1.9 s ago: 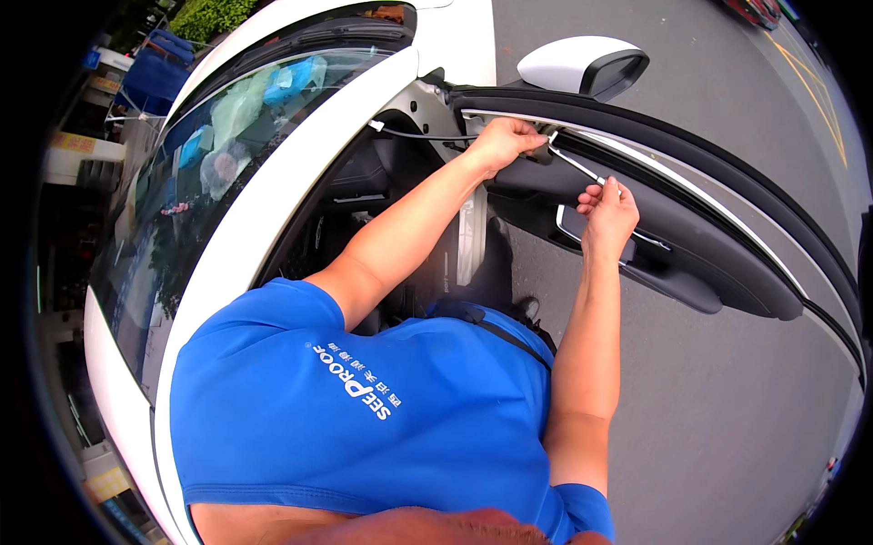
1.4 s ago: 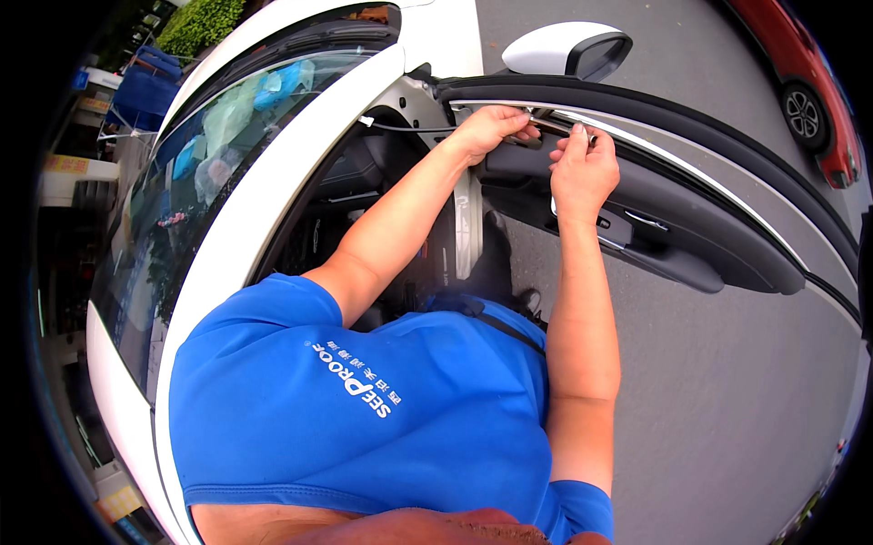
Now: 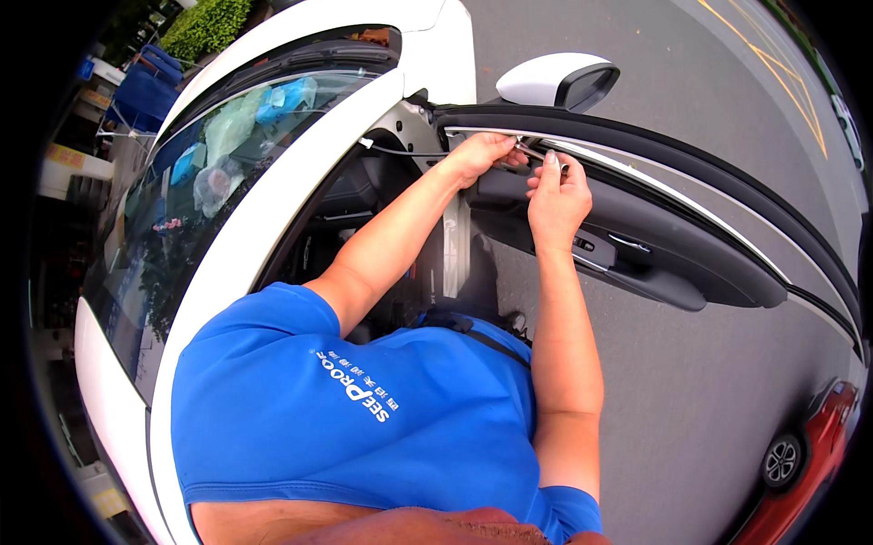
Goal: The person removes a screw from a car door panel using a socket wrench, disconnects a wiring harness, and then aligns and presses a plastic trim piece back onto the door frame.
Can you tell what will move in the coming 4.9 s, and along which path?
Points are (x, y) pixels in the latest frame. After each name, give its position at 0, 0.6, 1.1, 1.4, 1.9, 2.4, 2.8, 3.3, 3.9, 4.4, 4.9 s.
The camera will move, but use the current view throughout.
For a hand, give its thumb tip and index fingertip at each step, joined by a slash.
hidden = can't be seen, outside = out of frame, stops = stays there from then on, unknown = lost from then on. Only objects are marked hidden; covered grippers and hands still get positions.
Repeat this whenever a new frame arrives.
L-shaped metal socket wrench: (537, 154) (557, 150) (557, 159) (553, 166) (535, 156) (561, 150) (563, 152) (559, 142) (561, 149) stops
left hand: (514, 138)/(525, 151) (525, 146)/(531, 150) (528, 146)/(533, 147) (527, 150)/(529, 157) (519, 140)/(529, 149) (536, 153)/(538, 144) (547, 156)/(536, 159) stops
right hand: (551, 155)/(548, 157) (581, 147)/(573, 151) (592, 164)/(583, 170) (585, 176)/(575, 181) (542, 157)/(540, 156) (585, 147)/(577, 152) (588, 149)/(581, 154) (577, 130)/(574, 146) (566, 146)/(571, 148) (578, 150)/(580, 153) (580, 148)/(582, 152)

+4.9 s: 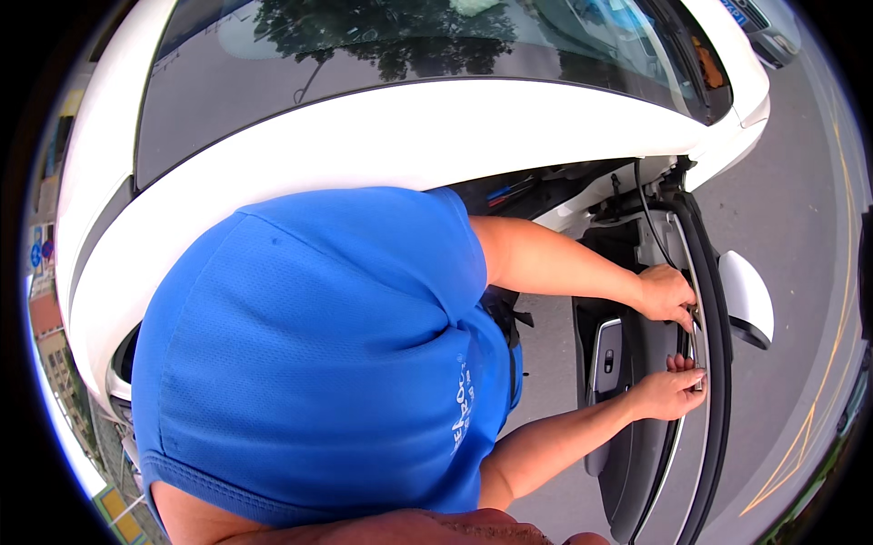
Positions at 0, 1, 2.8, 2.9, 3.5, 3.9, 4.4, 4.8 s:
L-shaped metal socket wrench: (696, 346) (693, 352) (690, 352) (691, 346) (674, 338) (674, 328) (694, 326) (690, 335)
left hand: (687, 331)/(682, 313) (688, 333)/(684, 313) (687, 332)/(683, 313) (687, 330)/(684, 310) (684, 314)/(679, 303) (679, 303)/(668, 297) (689, 296)/(682, 302) (682, 304)/(678, 300)
right hand: (702, 370)/(699, 368) (699, 378)/(693, 373) (690, 377)/(680, 373) (690, 373)/(679, 369) (674, 359)/(664, 356) (671, 357)/(662, 351) (704, 351)/(699, 348) (697, 363)/(691, 356)

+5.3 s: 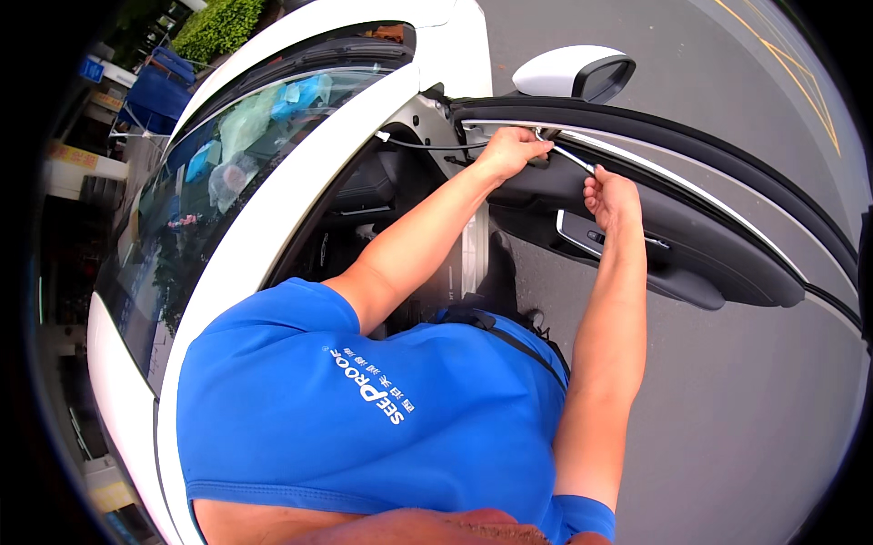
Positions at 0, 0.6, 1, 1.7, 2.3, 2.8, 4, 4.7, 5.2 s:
L-shaped metal socket wrench: (574, 159) (571, 160) (565, 154) (553, 120) (530, 112) (512, 107) (550, 120) (535, 141) (592, 219)
left hand: (551, 146)/(546, 153) (544, 142)/(546, 156) (540, 137)/(546, 153) (546, 134)/(551, 144) (546, 142)/(543, 142) (547, 147)/(540, 143) (546, 139)/(543, 142) (521, 70)/(509, 62) (552, 79)/(545, 62)
right hand: (599, 165)/(592, 173) (599, 166)/(589, 173) (586, 153)/(583, 165) (541, 111)/(555, 122) (488, 110)/(503, 111) (502, 110)/(522, 114) (537, 107)/(549, 116) (526, 136)/(540, 133) (624, 207)/(614, 211)

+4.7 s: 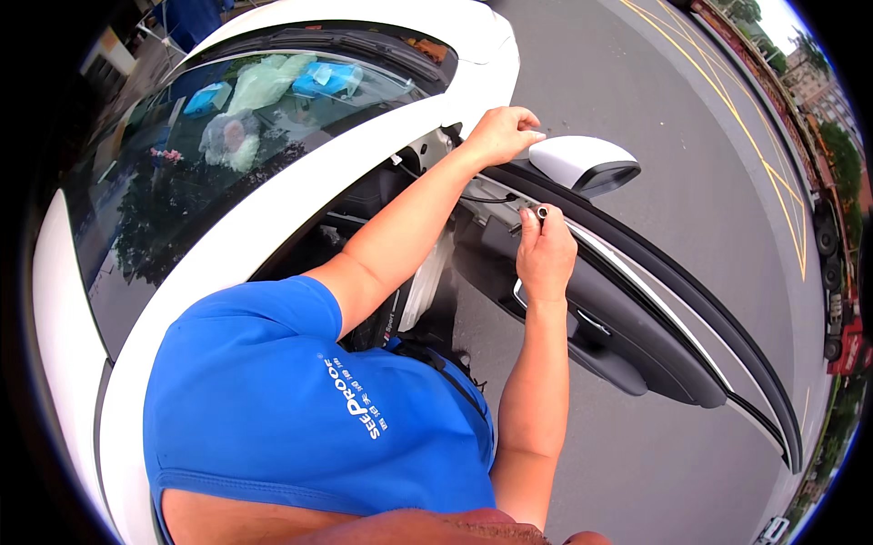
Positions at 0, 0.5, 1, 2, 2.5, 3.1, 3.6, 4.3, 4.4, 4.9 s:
L-shaped metal socket wrench: (532, 219) (556, 301) (516, 305) (455, 364) (463, 250) (454, 258) (463, 229) (480, 212) (481, 213) (476, 206)
left hand: (540, 145)/(532, 132) (561, 159)/(561, 140) (539, 143)/(534, 118) (323, 347)/(285, 332) (325, 341)/(282, 333) (374, 290)/(370, 270) (460, 232)/(467, 240) (494, 195)/(501, 199) stops
right hand: (527, 213)/(539, 214) (588, 300)/(577, 299) (553, 289)/(540, 297) (469, 332)/(461, 346) (467, 258)/(470, 250) (453, 253)/(456, 246) (466, 216)/(467, 217) (460, 225)/(471, 233) (460, 223)/(471, 233) (466, 208)/(450, 222)

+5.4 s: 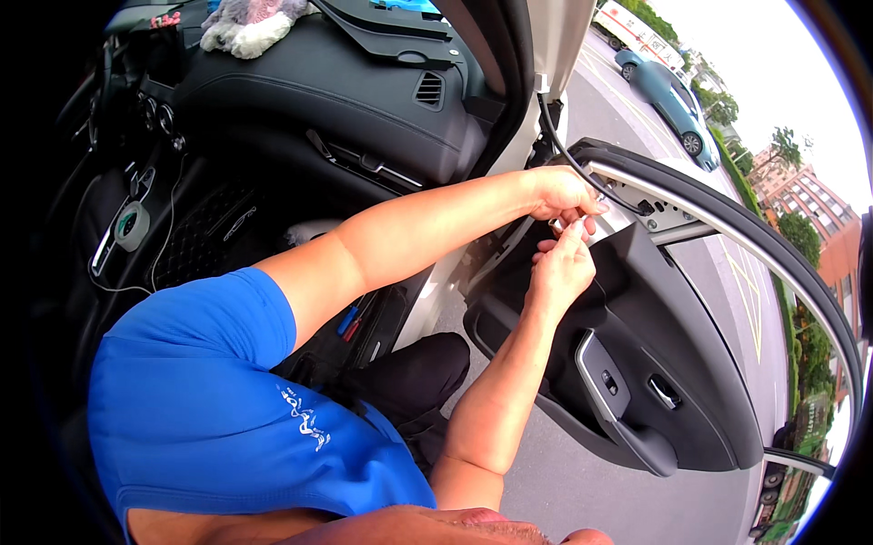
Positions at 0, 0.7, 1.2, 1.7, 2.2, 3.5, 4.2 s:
L-shaped metal socket wrench: (581, 222) (591, 206) (582, 228) (586, 219) (585, 219) (563, 263) (691, 262)
left hand: (603, 205)/(591, 211) (596, 195)/(600, 211) (605, 196)/(599, 209) (603, 198)/(600, 206) (605, 198)/(600, 212) (537, 232)/(540, 236) (578, 172)/(588, 168)
right hand: (574, 215)/(555, 225) (554, 215)/(580, 233) (603, 230)/(581, 219) (578, 217)/(582, 222) (571, 216)/(561, 231) (536, 260)/(537, 261) (705, 256)/(717, 256)

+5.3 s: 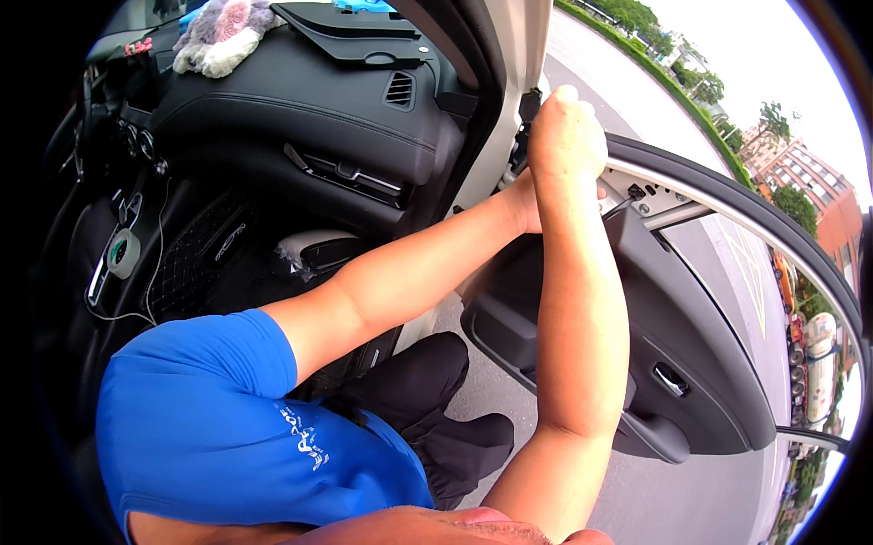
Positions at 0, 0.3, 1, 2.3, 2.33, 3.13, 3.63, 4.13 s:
L-shaped metal socket wrench: (624, 127) (608, 105) (627, 158) (630, 207) (631, 206) (634, 184) (627, 162) (635, 208)
black cable with white connector: (614, 208) (562, 214) (571, 215) (577, 212) (577, 212) (569, 221) (574, 225) (576, 222)
left hand: (579, 140)/(600, 168) (590, 163)/(608, 182) (598, 171)/(609, 181) (601, 182)/(600, 182) (602, 182)/(600, 182) (600, 178)/(603, 185) (597, 172)/(604, 180) (607, 186)/(601, 182)
right hand: (561, 110)/(567, 113) (603, 111)/(613, 112) (634, 134)/(651, 134) (659, 221)/(671, 238) (658, 222)/(669, 239) (655, 170)/(671, 181) (645, 133)/(664, 143) (661, 213)/(668, 227)

